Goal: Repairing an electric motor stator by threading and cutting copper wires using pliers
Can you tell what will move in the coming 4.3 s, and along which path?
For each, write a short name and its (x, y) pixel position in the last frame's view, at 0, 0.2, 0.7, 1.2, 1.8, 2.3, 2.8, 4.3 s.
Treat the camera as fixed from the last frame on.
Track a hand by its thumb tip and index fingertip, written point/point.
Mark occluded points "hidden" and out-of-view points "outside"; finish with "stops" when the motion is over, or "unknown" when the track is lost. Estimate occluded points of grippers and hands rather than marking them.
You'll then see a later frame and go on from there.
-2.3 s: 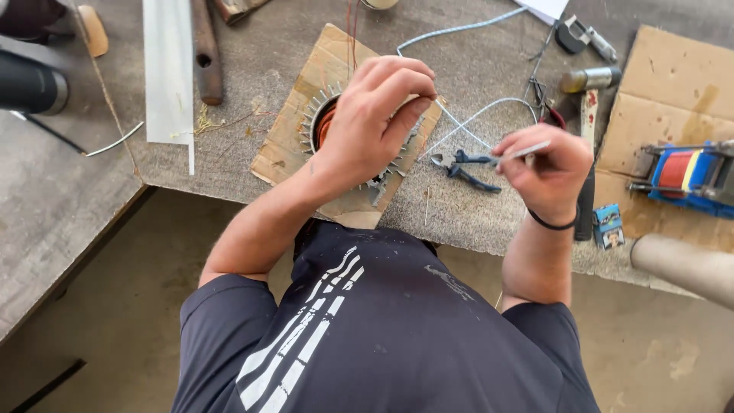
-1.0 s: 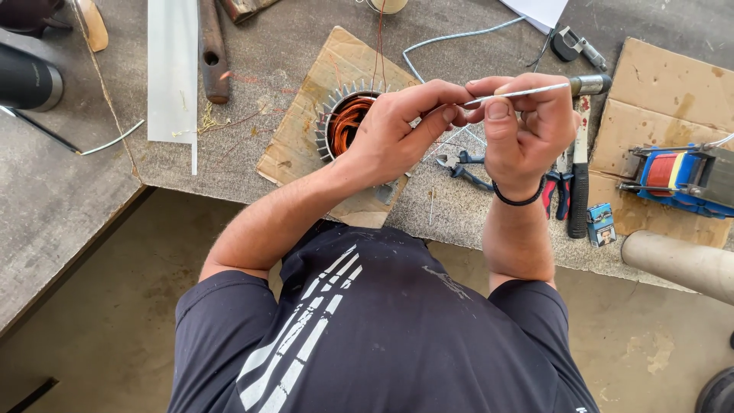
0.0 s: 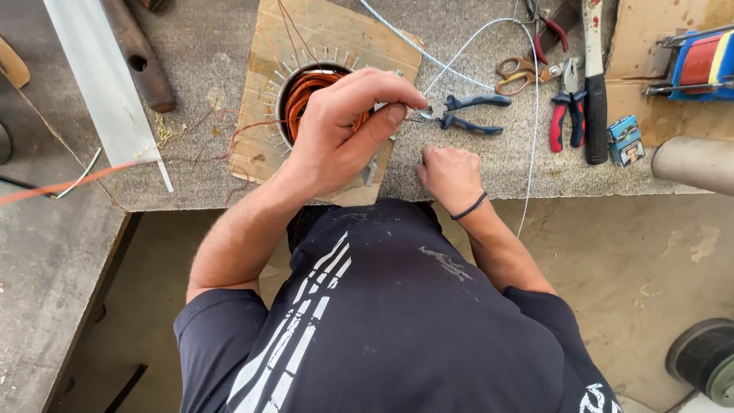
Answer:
short white insulating sleeve: (494, 93) (490, 99) (479, 114) (473, 106) (445, 105) (378, 106) (352, 114) (339, 114)
long copper wire with orange lead: (75, 184) (64, 150) hidden hidden (341, 111) (163, 203) (206, 52) outside
left hand: (402, 106)/(420, 107) (398, 104)/(416, 103) (398, 106)/(430, 89) (396, 105)/(426, 85) (398, 106)/(420, 83) (384, 109)/(403, 70) (371, 101)/(400, 75) (335, 156)/(335, 134)
right hand: (419, 167)/(435, 167) (418, 166)/(431, 163) (480, 123)/(501, 98) (473, 112)/(498, 94) (438, 110)/(463, 95) (365, 99)/(376, 97) (362, 114)/(369, 108) (377, 87)/(368, 83)

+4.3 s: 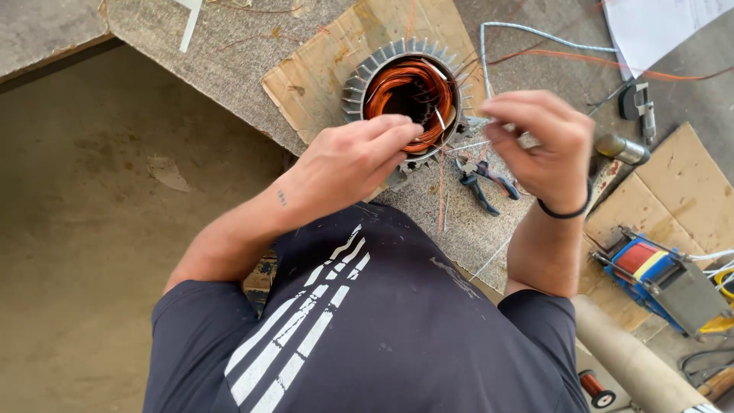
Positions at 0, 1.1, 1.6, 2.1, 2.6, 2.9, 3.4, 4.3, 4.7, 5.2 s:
short white insulating sleeve: (440, 119) (437, 116) (411, 125) (442, 116) (444, 107) (445, 107) (444, 103) hidden hidden hidden
long copper wire with orange lead: (585, 60) (552, 78) (501, 132) (457, 177) (491, 177) (512, 176) (548, 175) (532, 262) (541, 172) (527, 200)
short thin copper wire end: (442, 189) (394, 198) hidden hidden hidden hidden hidden (353, 170) (362, 172) (366, 163)
left hand: (406, 150)/(422, 132) (427, 137)/(426, 139) (447, 174)/(446, 171) (428, 131)/(438, 125) (429, 127)/(439, 128) (427, 128)/(437, 127) (426, 123)/(441, 120) (421, 130)/(406, 123) (426, 122)/(402, 114) (419, 125)/(404, 116)
right hand: (486, 122)/(486, 114) (437, 130)/(436, 127) (439, 129)/(442, 130) (443, 139)/(445, 143) (441, 139)/(440, 140) (431, 139)/(436, 136) (436, 129)/(435, 136) (435, 161)/(436, 182) (403, 165)/(398, 176) (427, 133)/(418, 139)

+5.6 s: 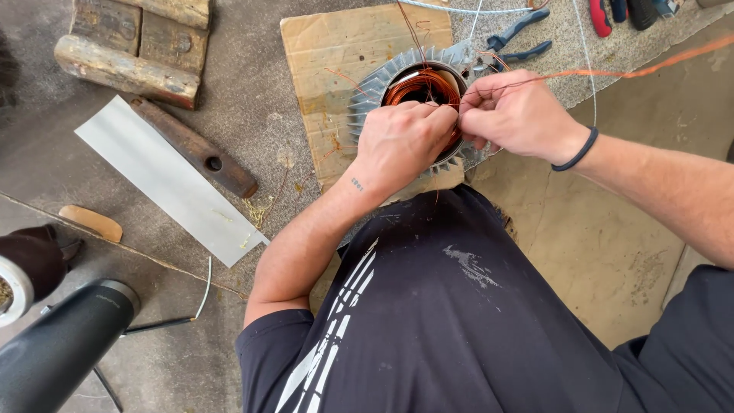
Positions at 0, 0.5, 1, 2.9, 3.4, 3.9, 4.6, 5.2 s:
long copper wire with orange lead: (591, 73) (574, 35) (596, 63) (605, 73) (603, 66) (609, 83) (596, 68) (610, 86)
short thin copper wire end: (468, 172) (481, 158) (494, 144) (499, 146) (515, 180) (490, 149) (495, 167) (500, 184)
right hand: (468, 118)/(466, 123) (479, 118)/(476, 112) (468, 120)/(459, 122) (489, 123)/(472, 147) (472, 127)/(476, 118) (479, 118)/(467, 143) (490, 146)/(513, 163) (471, 137)/(476, 126)

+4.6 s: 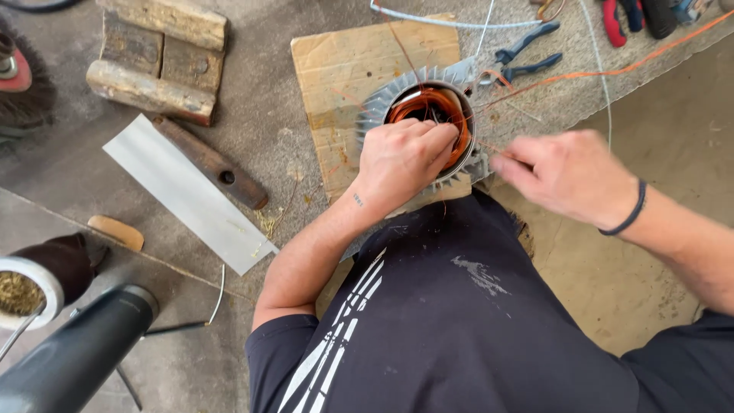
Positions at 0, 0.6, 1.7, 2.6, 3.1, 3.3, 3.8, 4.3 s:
long copper wire with orange lead: (602, 73) (616, 92) (595, 63) (604, 86) (623, 91) (610, 82) (616, 111) (606, 67)
short thin copper wire end: (498, 174) (503, 191) (523, 186) (492, 188) (489, 160) (487, 148) (511, 94) hidden
left hand: (453, 133)/(436, 147) (446, 133)/(445, 139) (446, 131)/(443, 137) (446, 134)/(449, 133) (449, 132)/(436, 146) (449, 132)/(443, 139) stops
right hand: (494, 152)/(518, 169) (473, 144)/(479, 132) (469, 153)/(482, 130) (471, 137)/(469, 139) (499, 136)/(507, 139) (505, 152)/(498, 162) (474, 138)/(471, 141) (486, 140)/(487, 136)

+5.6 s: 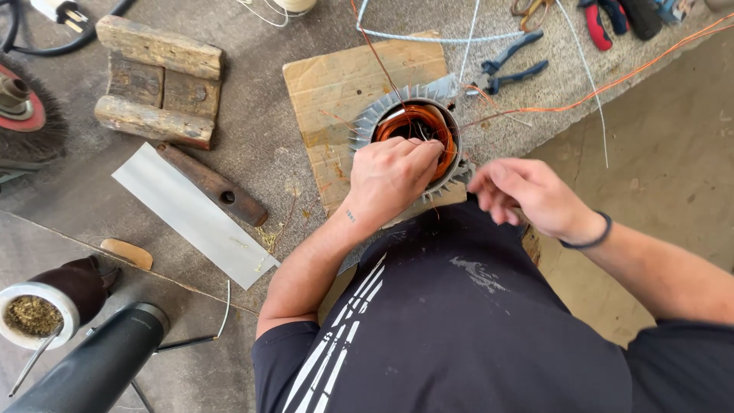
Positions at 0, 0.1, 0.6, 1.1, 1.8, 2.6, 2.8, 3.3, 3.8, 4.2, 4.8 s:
blue-handled cutting pliers: (505, 69) (505, 69) (505, 69) (505, 69) (516, 68) (502, 139) (493, 142) (483, 144) (513, 111) (499, 94) (543, 122)
long copper wire with orange lead: (585, 100) (591, 108) (606, 113) (578, 83) (655, 81) (558, 35) (606, 84) (577, 77) (563, 72) (464, 172) (347, 290)
short thin copper wire end: hidden (485, 187) (493, 170) (501, 152) (508, 138) (486, 138) (490, 140) (493, 141) hidden hidden hidden
left hand: (433, 153)/(435, 153) (432, 154)/(435, 153) (432, 156)/(434, 156) (440, 148)/(438, 158) (445, 145)/(443, 146) (459, 146)/(463, 142) (459, 146)/(465, 142) (453, 149)/(462, 148) (453, 150)/(464, 148) (439, 162)/(450, 154) (438, 158)/(429, 161)
right hand: (493, 168)/(473, 186) (478, 154)/(460, 173) (486, 164)/(489, 156) (481, 192)/(488, 166) (524, 77)/(529, 49) (498, 148)/(497, 122) (492, 143)/(489, 118) (482, 143)/(482, 123) (502, 138)/(496, 116) (501, 113)/(506, 79) (451, 147)/(446, 144)

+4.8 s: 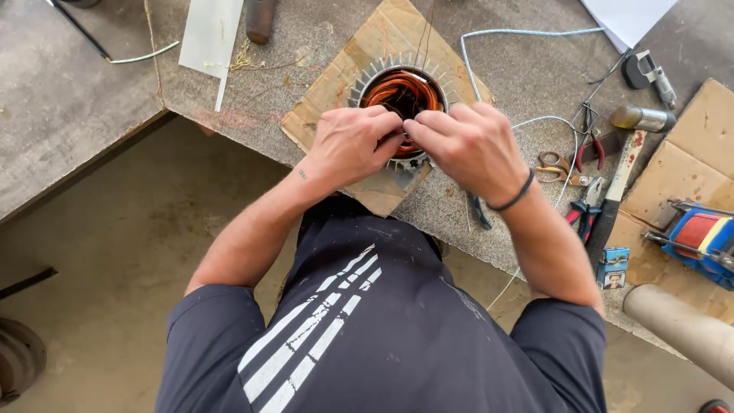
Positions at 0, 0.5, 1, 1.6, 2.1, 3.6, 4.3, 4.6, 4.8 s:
blue-handled cutting pliers: (477, 206) (477, 206) (477, 206) (477, 206) (477, 206) (472, 181) (503, 213) (441, 152) (430, 141)
short white insulating sleeve: (410, 128) (408, 137) hidden hidden (402, 144) (406, 132) stops
long copper wire with orange lead: (235, 119) (306, 166) (367, 206) (222, 105) (206, 93) (516, 163) (490, 98) (482, 46) (478, 67)
left hand: (399, 138)/(393, 134) (394, 140)/(389, 135) (394, 144)/(388, 148) (400, 141)/(394, 143) (397, 143)/(394, 138) (406, 84)/(406, 83) (422, 81)/(420, 79) (406, 68)/(404, 77) (409, 72)/(405, 79)
right hand: (414, 132)/(415, 129) (404, 136)/(419, 126) (417, 130)/(414, 132) (410, 140)/(410, 137) (411, 137)/(421, 128) (453, 196)/(495, 183) (478, 223)/(505, 192) (438, 199)/(476, 144) (430, 191)/(467, 133)

